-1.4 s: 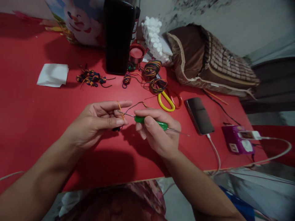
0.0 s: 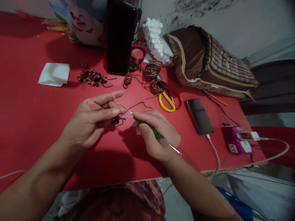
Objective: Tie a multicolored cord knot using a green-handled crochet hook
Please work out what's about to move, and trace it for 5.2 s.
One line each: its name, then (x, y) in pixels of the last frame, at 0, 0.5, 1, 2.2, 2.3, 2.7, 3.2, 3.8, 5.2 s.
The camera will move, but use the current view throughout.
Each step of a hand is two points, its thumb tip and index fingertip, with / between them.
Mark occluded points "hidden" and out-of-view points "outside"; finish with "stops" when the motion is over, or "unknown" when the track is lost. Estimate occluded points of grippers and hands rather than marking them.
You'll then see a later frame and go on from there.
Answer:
green-handled crochet hook: (152, 129) (154, 131) (156, 127) (146, 133) (148, 130) (153, 129) (159, 129) (155, 125) (155, 129)
multicolored cord knot with trailing strand: (116, 120) (113, 124) (112, 124) (123, 125) (122, 124) (113, 122) (110, 126) (120, 125) (117, 123)
right hand: (139, 125)/(130, 115) (139, 127)/(130, 120) (144, 125)/(135, 118) (133, 126)/(126, 114) (135, 127)/(127, 115) (139, 126)/(129, 117) (144, 126)/(135, 120) (144, 118)/(135, 111) (142, 125)/(133, 115)

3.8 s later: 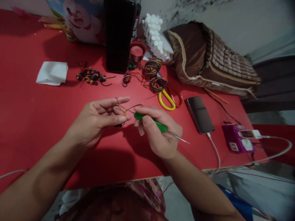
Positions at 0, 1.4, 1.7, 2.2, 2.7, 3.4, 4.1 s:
green-handled crochet hook: (154, 123) (154, 128) (158, 126) (160, 120) (157, 119) (156, 118) (153, 128)
multicolored cord knot with trailing strand: (119, 124) (115, 122) (112, 123) (115, 126) (120, 116) (120, 118) (117, 122)
left hand: (132, 117)/(130, 98) (123, 112)/(126, 93) (116, 115)/(124, 98) (125, 118)/(129, 102) (132, 115)/(132, 101) (131, 109)/(126, 93) (125, 113)/(127, 96)
right hand: (143, 117)/(134, 110) (141, 123)/(131, 113) (143, 125)/(134, 117) (150, 118)/(140, 112) (149, 114)/(140, 109) (146, 112)/(137, 107) (137, 124)/(129, 115)

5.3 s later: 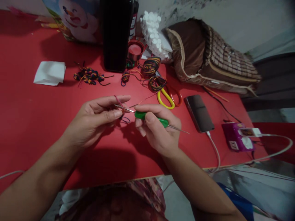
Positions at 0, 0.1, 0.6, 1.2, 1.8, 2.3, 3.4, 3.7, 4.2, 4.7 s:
green-handled crochet hook: (155, 118) (155, 118) (153, 119) (153, 123) (157, 124) (160, 121) (159, 107) (155, 112) (158, 107) (159, 107)
multicolored cord knot with trailing strand: (119, 117) (120, 116) (118, 117) (115, 121) (111, 124) (113, 126) (128, 129) (125, 129) (128, 126) (128, 121)
left hand: (128, 112)/(129, 96) (128, 111)/(128, 96) (128, 109)/(124, 90) (122, 114)/(124, 94) (115, 116)/(123, 100) unknown
right hand: (145, 115)/(137, 108) (145, 114)/(137, 107) (142, 112)/(134, 106) (140, 120)/(131, 110) (143, 122)/(135, 116) (149, 119)/(139, 113) (148, 107)/(148, 97) (144, 113)/(142, 101) (147, 107)/(146, 96) (150, 109)/(149, 97)

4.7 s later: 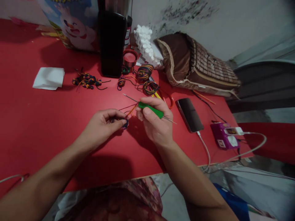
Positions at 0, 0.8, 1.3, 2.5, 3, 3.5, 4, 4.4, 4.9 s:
green-handled crochet hook: (151, 109) (135, 132) (134, 132) (139, 128) (141, 119) (134, 124) (147, 111) (146, 109) (143, 109)
multicolored cord knot with trailing strand: (124, 123) (119, 113) (119, 114) (118, 120) (117, 124) (116, 124) (127, 114) (128, 113) (126, 116)
left hand: (130, 120)/(127, 121) (120, 110)/(119, 107) (120, 109)/(117, 108) (128, 122)/(123, 118) (125, 120)/(121, 117) (128, 118)/(120, 120) (133, 123)/(127, 114) (129, 117)/(125, 106) (131, 120)/(123, 115)
right hand: (143, 111)/(142, 100) (121, 139)/(116, 138) (122, 139)/(116, 137) (127, 136)/(122, 129) (130, 122)/(127, 115) (121, 126)/(119, 119) (132, 114)/(139, 105) (132, 111)/(138, 102) (128, 115)/(134, 103)

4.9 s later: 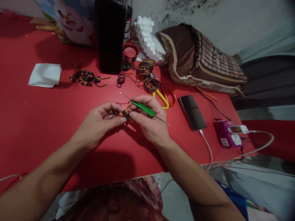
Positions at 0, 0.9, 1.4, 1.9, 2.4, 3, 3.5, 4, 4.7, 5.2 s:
green-handled crochet hook: (143, 107) (144, 105) (141, 104) (140, 106) (141, 106) (148, 99) (149, 98) (153, 110) (150, 102) (145, 108)
multicolored cord knot with trailing strand: (126, 114) (129, 113) (131, 112) (125, 113) (126, 114) (131, 120) (124, 120) (124, 113) (131, 113) (128, 115)
left hand: (131, 119)/(123, 113) (129, 118)/(128, 116) (131, 121)/(128, 117) (129, 114)/(124, 120) (127, 115)/(122, 118) (130, 122)/(126, 123) (132, 127)/(128, 114) (127, 111)/(128, 106) (132, 118)/(132, 110) (124, 117)/(121, 100)
right hand: (128, 114)/(134, 101) (133, 107)/(136, 98) (132, 105)/(134, 98) (128, 109)/(131, 101) (130, 110)/(133, 100) (146, 99)/(147, 95) (147, 97)/(148, 94) (151, 111)/(150, 107) (150, 105)/(150, 100) (146, 108)/(143, 104)

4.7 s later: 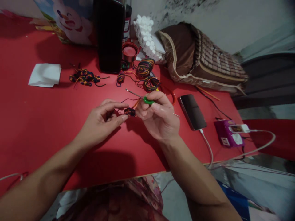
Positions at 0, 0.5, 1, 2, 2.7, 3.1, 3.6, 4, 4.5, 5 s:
green-handled crochet hook: (149, 101) (144, 107) (146, 108) (140, 110) (136, 112) (139, 109) (138, 106) (139, 106) (145, 106) (138, 105)
multicolored cord knot with trailing strand: (130, 112) (127, 114) (125, 120) (123, 115) (118, 119) (120, 119) (122, 122) (120, 121) (126, 120) (116, 122)
left hand: (131, 117)/(131, 109) (124, 116)/(120, 99) (128, 113)/(127, 116) (125, 110)/(123, 105) (127, 112)/(122, 109) (126, 113)/(122, 108) (127, 111)/(123, 110) (126, 109)/(125, 111) (120, 106)/(120, 114) (117, 101)/(112, 111)
right hand: (149, 103)/(149, 99) (145, 107)/(142, 103) (140, 110)/(138, 103) (131, 110)/(128, 105) (128, 111)/(125, 106) (132, 108)/(129, 105) (137, 104)/(133, 101) (140, 102)/(134, 102) (146, 97)/(138, 105) (141, 99)/(132, 102)

